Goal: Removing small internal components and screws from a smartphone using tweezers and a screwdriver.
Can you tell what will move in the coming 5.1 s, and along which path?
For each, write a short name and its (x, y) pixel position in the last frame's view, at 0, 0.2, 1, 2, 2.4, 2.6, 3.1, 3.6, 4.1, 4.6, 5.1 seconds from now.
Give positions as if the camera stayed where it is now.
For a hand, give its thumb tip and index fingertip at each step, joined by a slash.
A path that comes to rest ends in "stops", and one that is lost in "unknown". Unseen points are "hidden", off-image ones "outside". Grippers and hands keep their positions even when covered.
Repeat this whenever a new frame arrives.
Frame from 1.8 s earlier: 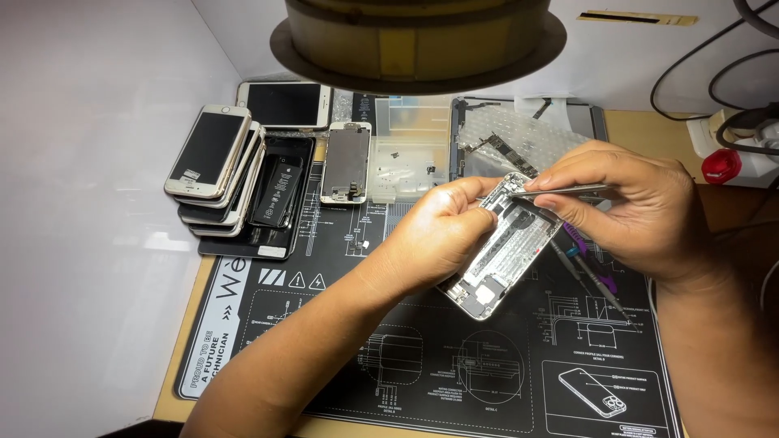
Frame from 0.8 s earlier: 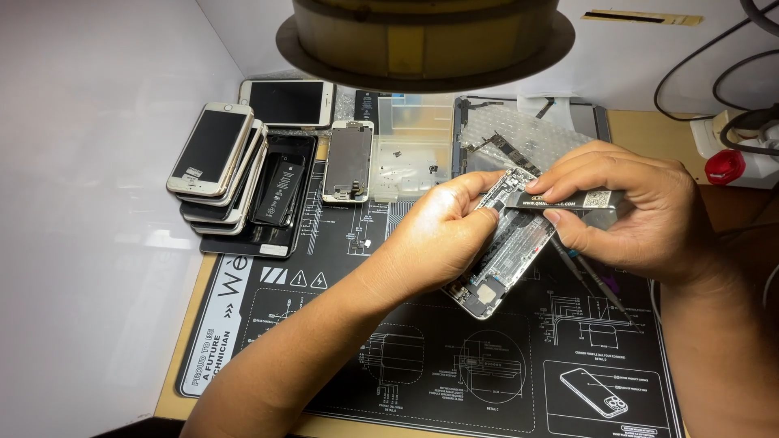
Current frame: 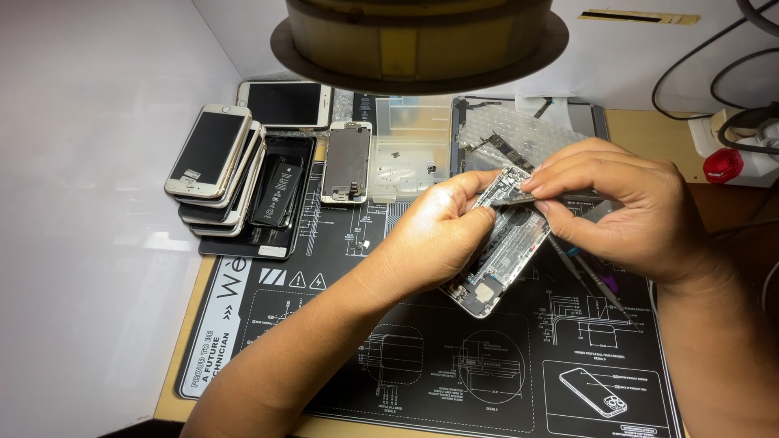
flat metal tweezers: (542, 197) (542, 196) (566, 204) (551, 209) (555, 207) (551, 208) (549, 211) (549, 216) (543, 215) (540, 211) (545, 206)
left hand: (487, 213)/(521, 182) (490, 215)/(521, 183) (497, 196)/(519, 191) (488, 193)/(518, 188) (485, 192)/(515, 188) (486, 192)/(516, 186) (480, 196)/(513, 184) (482, 194)/(511, 183) (480, 194)/(512, 184) (482, 196)/(511, 183) (483, 190)/(512, 184)
right hand: (535, 198)/(535, 197) (535, 199)/(537, 197) (545, 213)/(552, 203) (541, 213)/(542, 207) (544, 210)/(542, 205) (541, 212)/(539, 204) (536, 216)/(534, 205) (529, 226)/(532, 212) (529, 226)/(529, 210) (531, 221)/(530, 203) (540, 214)/(534, 196)

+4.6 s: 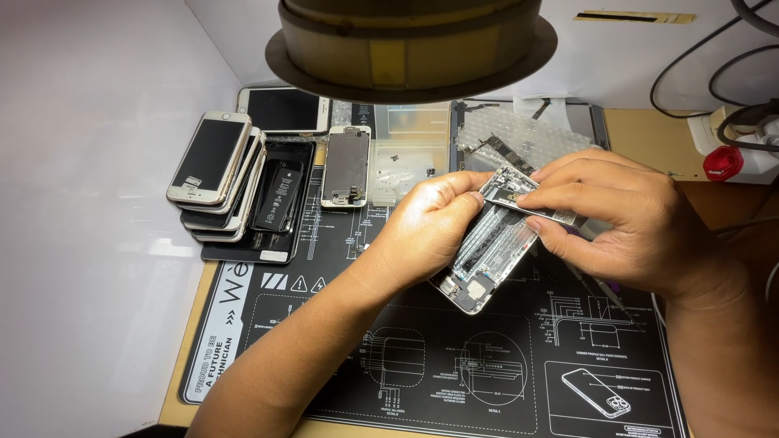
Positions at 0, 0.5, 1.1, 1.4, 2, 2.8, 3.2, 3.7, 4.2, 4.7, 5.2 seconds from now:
open silver phone housing: (492, 243) (492, 244) (495, 239) (496, 235) (496, 233) (497, 230) (497, 228) (494, 229) (491, 220) (500, 228) (494, 225)
flat metal tweezers: (536, 211) (540, 205) (541, 199) (539, 196) (539, 197) (542, 195) (542, 191) (544, 191) (585, 142) (590, 142) (594, 141)
left hand: (478, 197)/(507, 183) (480, 190)/(508, 184) (477, 191)/(502, 169) (464, 187)/(493, 174) (471, 190)/(494, 180) (472, 192)/(497, 182) (476, 184)/(495, 172) (486, 187)/(491, 175) (474, 174)/(478, 169) (490, 180)/(490, 180) (474, 173)/(475, 174)
right hand: (527, 221)/(525, 202) (535, 213)/(529, 195) (538, 209)/(532, 191) (537, 205)/(532, 187) (534, 208)/(530, 186) (536, 203)/(533, 186) (539, 202)/(536, 181) (538, 197)/(537, 183) (599, 144)/(594, 134) (595, 140)/(586, 178) (548, 174)/(577, 172)

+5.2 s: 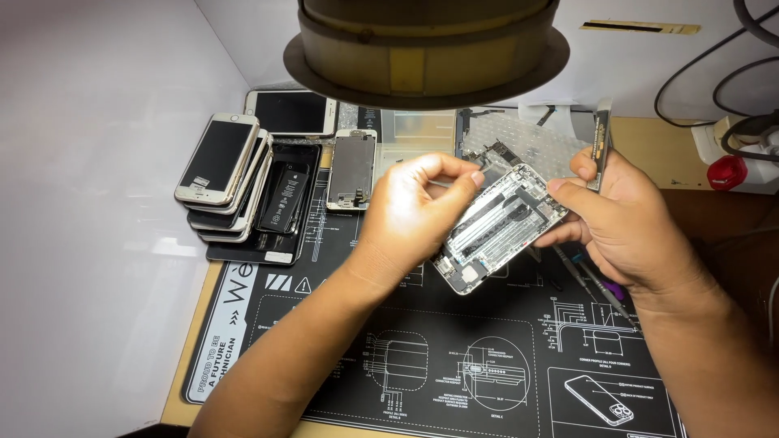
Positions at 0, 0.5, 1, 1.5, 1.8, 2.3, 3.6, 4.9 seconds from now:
open silver phone housing: (500, 230) (495, 232) (492, 245) (483, 257) (478, 269) (430, 326) (445, 327) (447, 331)
flat metal tweezers: (600, 148) (595, 148) (580, 159) (568, 173) (559, 180) (529, 230) (525, 248) (525, 248)
small black flex cable: hidden (350, 148) (349, 173) stops
left hand: (481, 178)/(482, 180) (341, 159)/(342, 167) (339, 175)/(340, 188) (464, 215)/(459, 230) (461, 229)/(455, 238) (442, 287)/(434, 295) (446, 300)/(445, 294) (442, 306)/(445, 301)
right hand: (554, 181)/(583, 179) (550, 183)/(581, 181) (542, 194)/(570, 192) (529, 204)/(557, 201) (522, 214)/(551, 204) (526, 234)/(550, 267) (498, 290)/(491, 281) (481, 300)/(481, 298)

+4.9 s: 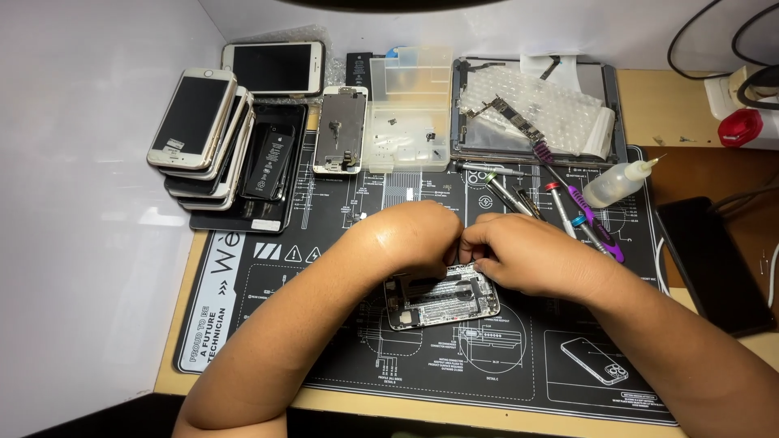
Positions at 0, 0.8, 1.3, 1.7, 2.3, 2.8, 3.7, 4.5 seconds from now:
left hand: (437, 272)/(441, 267) (426, 266)/(441, 268) (426, 277)/(440, 271) (425, 272)/(438, 265) (430, 266)/(441, 264) (449, 271)/(444, 260) (445, 277)/(445, 264) (467, 249)/(467, 235)
right hand: (477, 266)/(477, 263) (477, 267)/(477, 263) (482, 269)/(475, 260) (480, 268)/(474, 260) (481, 268)/(474, 265) (472, 267)/(477, 262) (476, 267)/(478, 261) (493, 254)/(488, 262)

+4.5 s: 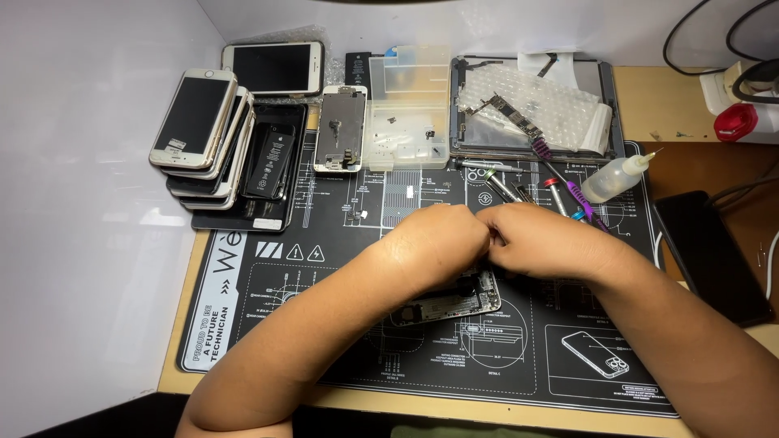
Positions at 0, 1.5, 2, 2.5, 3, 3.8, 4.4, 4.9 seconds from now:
open silver phone housing: (444, 297) (444, 293) (444, 293) (444, 293) (444, 293) (463, 281) (492, 193) (495, 228)
left hand: (468, 246)/(467, 232) (312, 222)/(302, 205) (314, 234)/(285, 202) (310, 215)/(292, 209) (412, 267)/(391, 246) (465, 237)/(453, 233) (453, 175)/(449, 146) (450, 176)/(447, 186)
right hand: (493, 250)/(488, 258) (482, 252)/(489, 258) (483, 252)/(490, 257) (481, 253)/(489, 258) (484, 261)/(484, 258) (487, 228)/(481, 223) (505, 167)/(489, 152) (499, 192)/(485, 187)

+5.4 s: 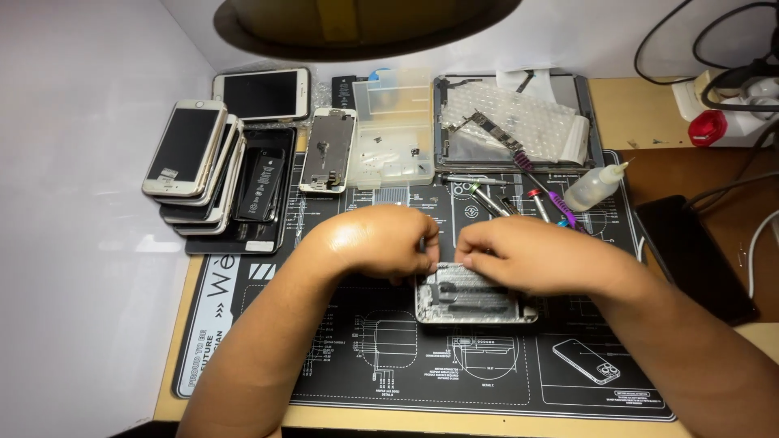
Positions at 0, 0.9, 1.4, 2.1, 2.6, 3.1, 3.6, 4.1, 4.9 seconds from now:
open silver phone housing: (477, 294) (462, 300) (470, 287) (433, 285) (423, 280) (413, 280) stops
red-capped screwdriver: (540, 207) (523, 206) (511, 181) (509, 167) (488, 169) (445, 232) stops
left hand: (430, 269)/(419, 271) (400, 337)/(426, 254) (428, 300)/(445, 246) (431, 232)/(430, 242) (424, 261)/(420, 250) (423, 265)/(409, 256) stops
right hand: (469, 263)/(466, 270) (549, 225)/(556, 228) (516, 197)/(531, 198) (510, 177)/(504, 170) (478, 197)/(486, 157) (444, 242)/(446, 203) (443, 240)/(443, 210) (443, 237)/(445, 202) (445, 237)/(442, 196)

